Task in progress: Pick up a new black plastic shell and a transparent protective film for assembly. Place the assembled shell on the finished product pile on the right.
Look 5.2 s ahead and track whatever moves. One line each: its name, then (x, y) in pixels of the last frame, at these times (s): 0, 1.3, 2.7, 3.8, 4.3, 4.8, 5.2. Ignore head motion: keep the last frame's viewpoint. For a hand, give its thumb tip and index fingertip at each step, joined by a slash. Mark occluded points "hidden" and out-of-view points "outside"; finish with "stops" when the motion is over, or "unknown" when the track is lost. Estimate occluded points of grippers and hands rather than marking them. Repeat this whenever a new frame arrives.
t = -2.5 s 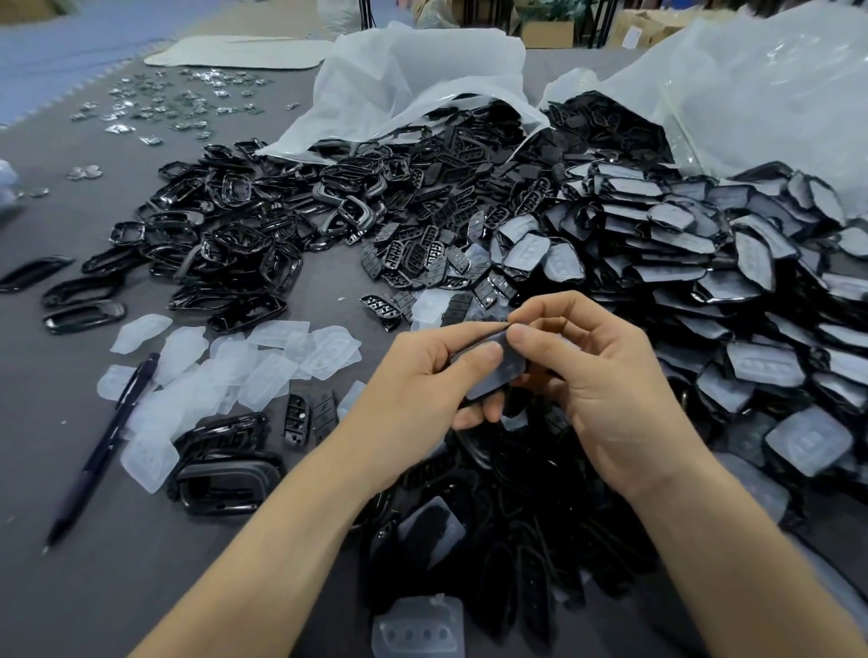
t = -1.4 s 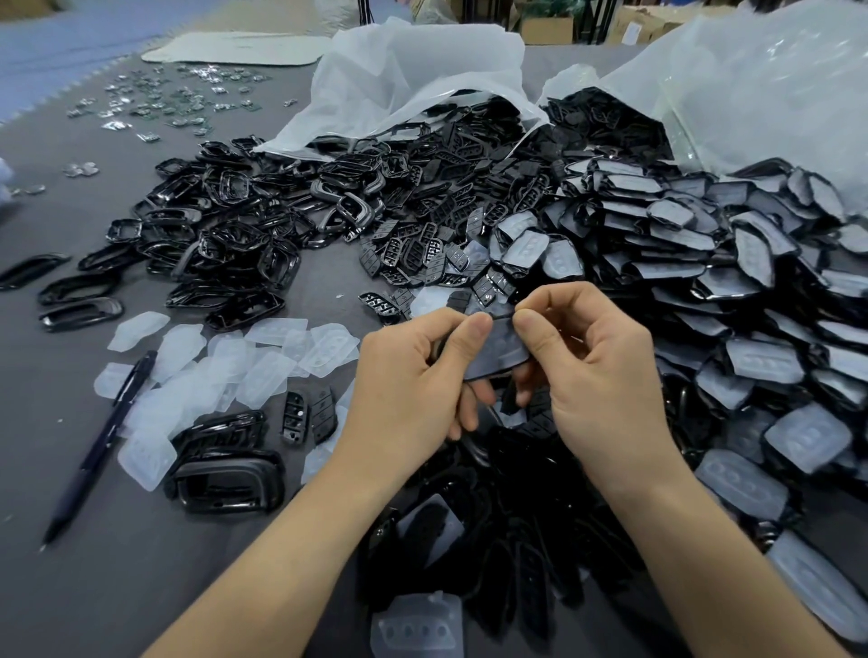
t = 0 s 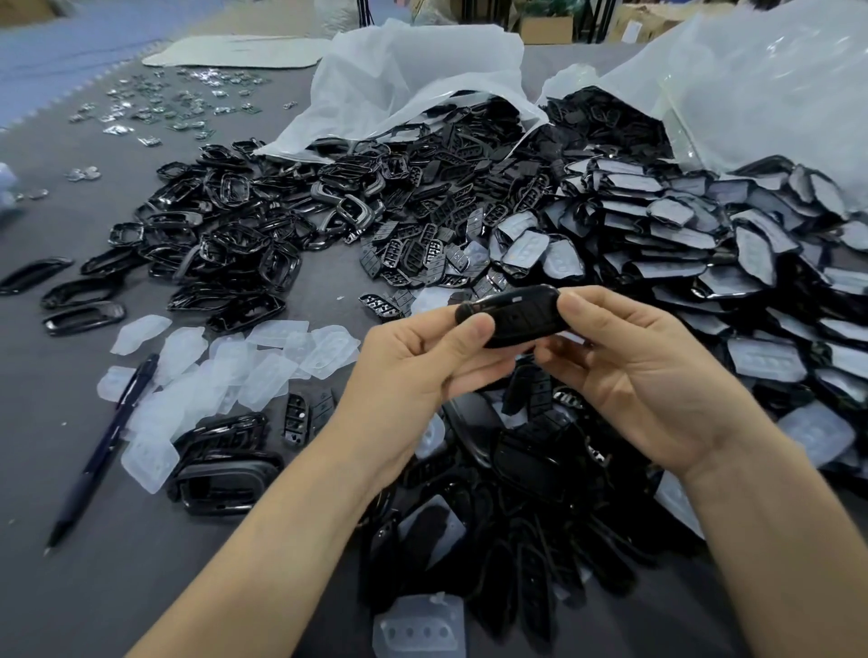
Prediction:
black key fob shell with film lining: (511, 316) (498, 312) (824, 315) hidden hidden hidden hidden
left hand: (488, 325)/(513, 310) (487, 311)/(505, 298) (441, 365)/(463, 345) (368, 328)/(398, 304) (374, 316)/(401, 302) (381, 332)/(401, 313) (388, 327)/(408, 320)
right hand: (564, 306)/(543, 306) (547, 306)/(542, 326) (847, 307)/(830, 291) (355, 219)/(349, 204) (366, 245)/(358, 250) (390, 229)/(361, 233) (360, 219)/(369, 208)

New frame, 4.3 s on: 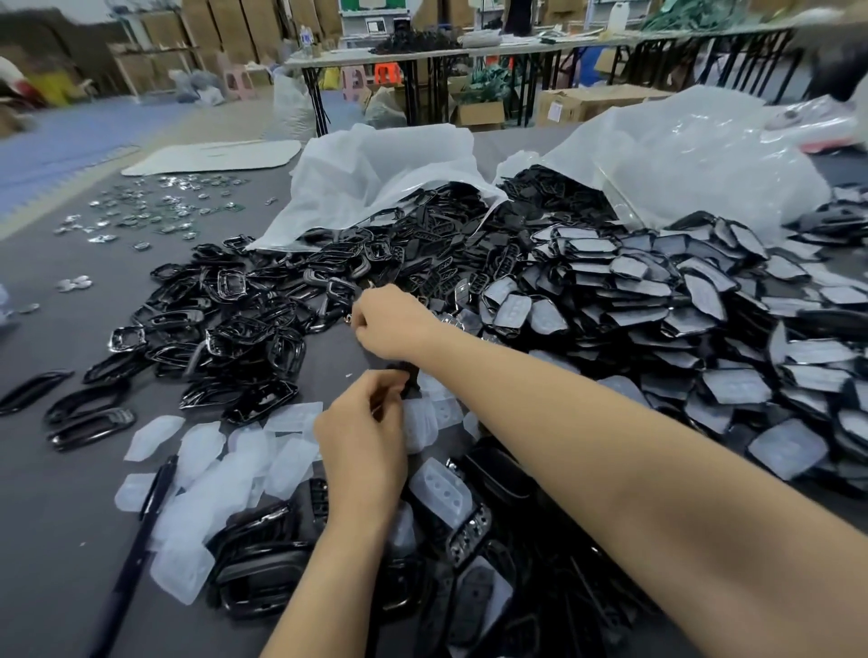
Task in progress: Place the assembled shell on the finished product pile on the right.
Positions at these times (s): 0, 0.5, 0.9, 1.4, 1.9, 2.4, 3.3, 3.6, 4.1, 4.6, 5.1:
glossy black plastic shell frame: hidden hidden hidden hidden (483, 387) (491, 379) (489, 408) (484, 411) (503, 377) (519, 377) (533, 379)
small black button insert: hidden hidden hidden hidden hidden (575, 399) (517, 382) (513, 381) (554, 372) (546, 383) (536, 383)
left hand: (389, 387)/(413, 371) (396, 401)/(411, 381) (403, 396)/(419, 386) (400, 398)/(419, 388) (500, 379)/(484, 308) (474, 381)/(480, 362) (513, 401)/(520, 402) (515, 402)/(520, 404) (496, 387)/(491, 366) (517, 390)/(512, 365) (530, 397)/(530, 368)
right hand: (368, 321)/(360, 326) (391, 305)/(364, 311) (358, 298)/(364, 286) (373, 301)/(366, 300) (492, 382)/(502, 378) (573, 411)/(542, 347) (531, 393)/(517, 362) (520, 399)/(517, 375) (565, 370)/(571, 356) (556, 377)/(552, 362) (562, 378)/(541, 352)

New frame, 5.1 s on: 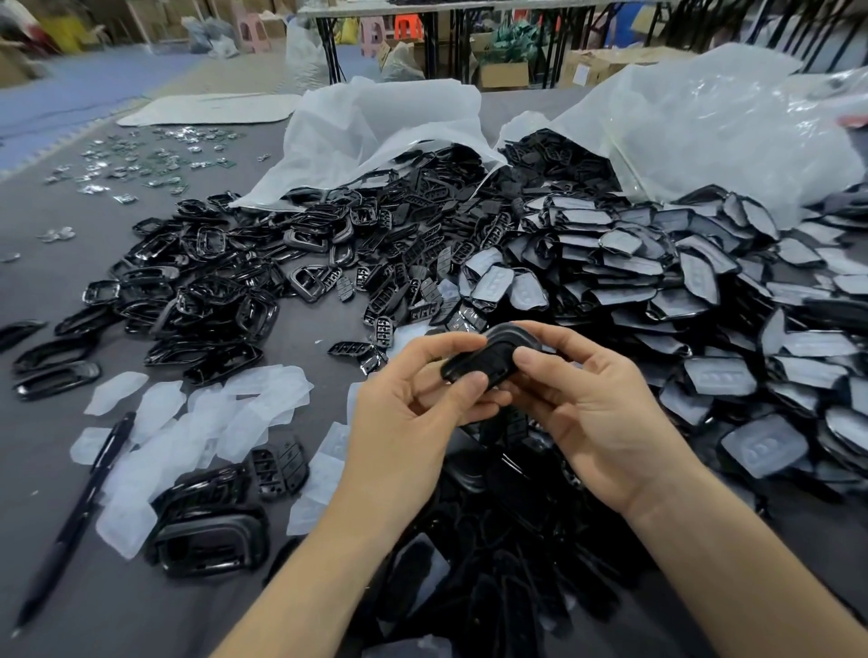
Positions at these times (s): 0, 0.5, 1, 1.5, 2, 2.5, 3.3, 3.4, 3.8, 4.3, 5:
glossy black plastic shell frame: (491, 357) (496, 343) (511, 400) (439, 373) (323, 334) (317, 352) (414, 375) (416, 376) (459, 400) (458, 397) (460, 382)
small black button insert: (494, 361) (498, 347) (430, 342) (374, 338) (326, 334) (320, 352) (417, 376) (419, 378) (460, 403) (460, 398) (461, 382)
translucent protective film: hidden hidden hidden hidden (401, 386) (379, 388) (522, 331) (520, 335) (535, 339) (529, 353) (518, 356)
left hand: (486, 376)/(487, 345) (486, 378)/(495, 348) (479, 395)/(501, 383) (427, 350)/(448, 346) (305, 318)/(325, 314) (290, 332)/(294, 311) (414, 347)/(435, 353) (414, 349)/(439, 354) (458, 373)/(485, 382) (464, 383)/(480, 352) (462, 380)/(481, 352)
right hand: (520, 358)/(505, 329) (530, 344)/(511, 330) (513, 396)/(501, 375) (479, 379)/(486, 374) (433, 362)/(411, 362) (364, 383)/(370, 380) (528, 336)/(528, 342) (525, 339)/(529, 345) (530, 347)/(528, 333) (527, 349)/(510, 325) (532, 343)/(519, 335)

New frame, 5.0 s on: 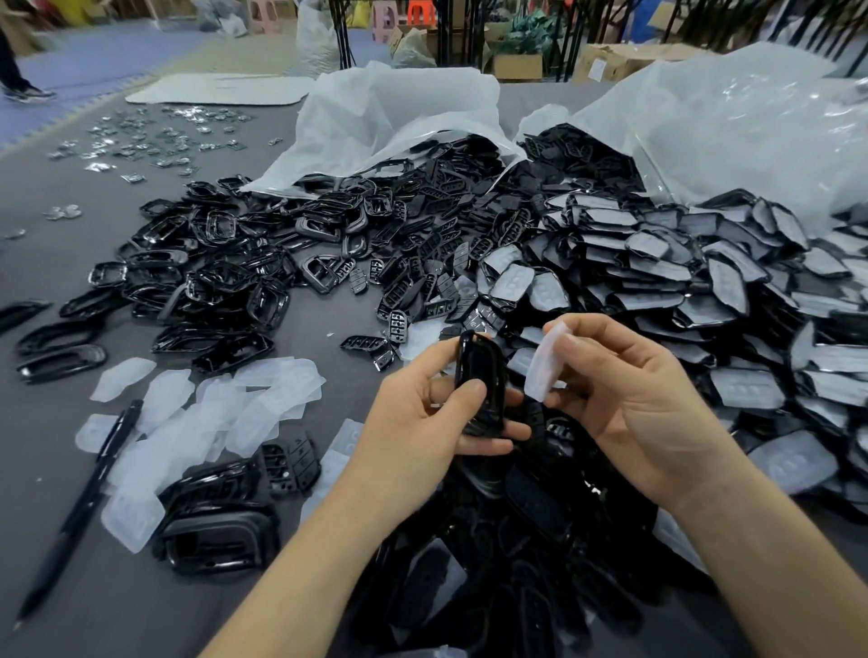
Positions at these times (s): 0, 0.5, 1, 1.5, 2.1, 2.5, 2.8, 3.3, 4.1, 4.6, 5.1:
glossy black plastic shell frame: (480, 384) (463, 371) (472, 364) (482, 357) (506, 379) (516, 352) (511, 354) (502, 370) (501, 379) (516, 368) (534, 339)
small black button insert: (481, 384) (464, 371) (472, 364) (484, 357) (503, 355) (516, 354) (511, 356) (502, 373) (515, 365) (524, 360) (540, 335)
translucent protective film: (545, 361) (626, 315) (648, 307) (639, 313) (561, 419) (563, 405) (564, 408) (557, 420) (550, 415) (598, 399) (611, 376)
left hand: (481, 382)/(505, 354) (462, 366)/(454, 347) (466, 368)/(461, 353) (475, 363)/(459, 371) (493, 378)/(500, 358) (466, 355)/(478, 335) (467, 351)/(480, 334) (486, 374)/(489, 352) (491, 376)/(489, 383) (496, 371)/(509, 356) (517, 374)/(514, 326)
right hand: (561, 348)/(546, 339) (630, 300)/(623, 301) (638, 297)/(631, 297) (629, 300)/(625, 301) (531, 367)/(527, 382) (540, 352)/(534, 367) (535, 358)/(532, 373) (523, 364)/(523, 376) (516, 381)/(534, 389) (559, 358)/(559, 388) (582, 331)/(579, 350)

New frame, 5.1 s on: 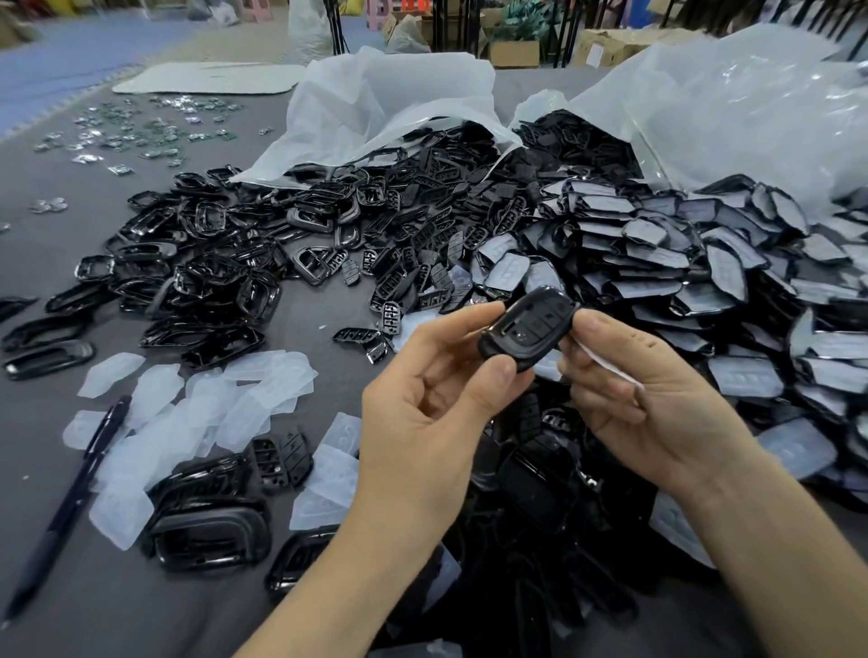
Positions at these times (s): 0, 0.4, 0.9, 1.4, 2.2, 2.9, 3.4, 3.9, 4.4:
glossy black plastic shell frame: (528, 328) (524, 328) (500, 338) (529, 386) (522, 353) (516, 349) (513, 351) (507, 349) (531, 346)
small black button insert: (533, 324) (528, 324) (510, 336) hidden hidden (517, 349) (514, 353) (513, 353) (535, 346)
translucent protective film: (606, 365) (606, 367) (605, 396) hidden hidden hidden (579, 396) (583, 406) (596, 387)
left hand: (510, 365)/(507, 315) (520, 357)/(517, 336) (471, 346)/(489, 348) (491, 368)/(503, 376) (486, 353)/(500, 361) (490, 357)/(498, 372) (486, 358)/(491, 375) (492, 365)/(499, 350) (467, 326)/(555, 355)
right hand: (577, 320)/(574, 338) (568, 322)/(574, 342) (541, 364)/(555, 373) (516, 394)/(515, 390) (541, 334)/(522, 318) (532, 350)/(536, 347) (534, 342)/(516, 349) (544, 339)/(524, 345) (571, 320)/(534, 339)

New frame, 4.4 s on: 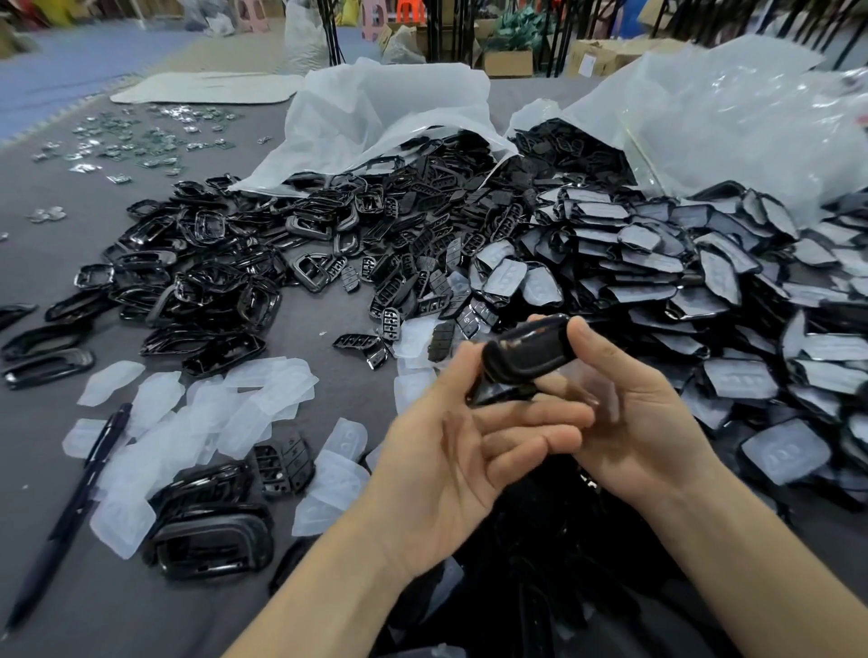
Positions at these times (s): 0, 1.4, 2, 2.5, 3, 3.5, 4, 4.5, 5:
glossy black plastic shell frame: (529, 349) (479, 380) (476, 382) (483, 377) (486, 368) (492, 378) (495, 382) (514, 401) (521, 404)
small black button insert: (533, 349) (482, 380) hidden hidden hidden hidden hidden hidden hidden
translucent protective film: (594, 389) (562, 361) (519, 390) (503, 387) (491, 393) (511, 394) (509, 390) (525, 405) (524, 401)
left hand: (467, 329)/(553, 358) (486, 370)/(502, 360) (482, 374)/(502, 357) (498, 372)/(509, 362) (509, 365)/(514, 349) (497, 387)/(519, 342) (506, 380)/(521, 341) (523, 404)/(548, 378) (510, 396)/(545, 383)
right hand: (569, 323)/(532, 342) (562, 350)/(551, 332) (509, 369)/(503, 361) (504, 368)/(498, 349) (510, 361)/(510, 364) (519, 354)/(527, 352) (511, 356)/(547, 335) (519, 381)/(526, 356) (522, 373)/(519, 357)

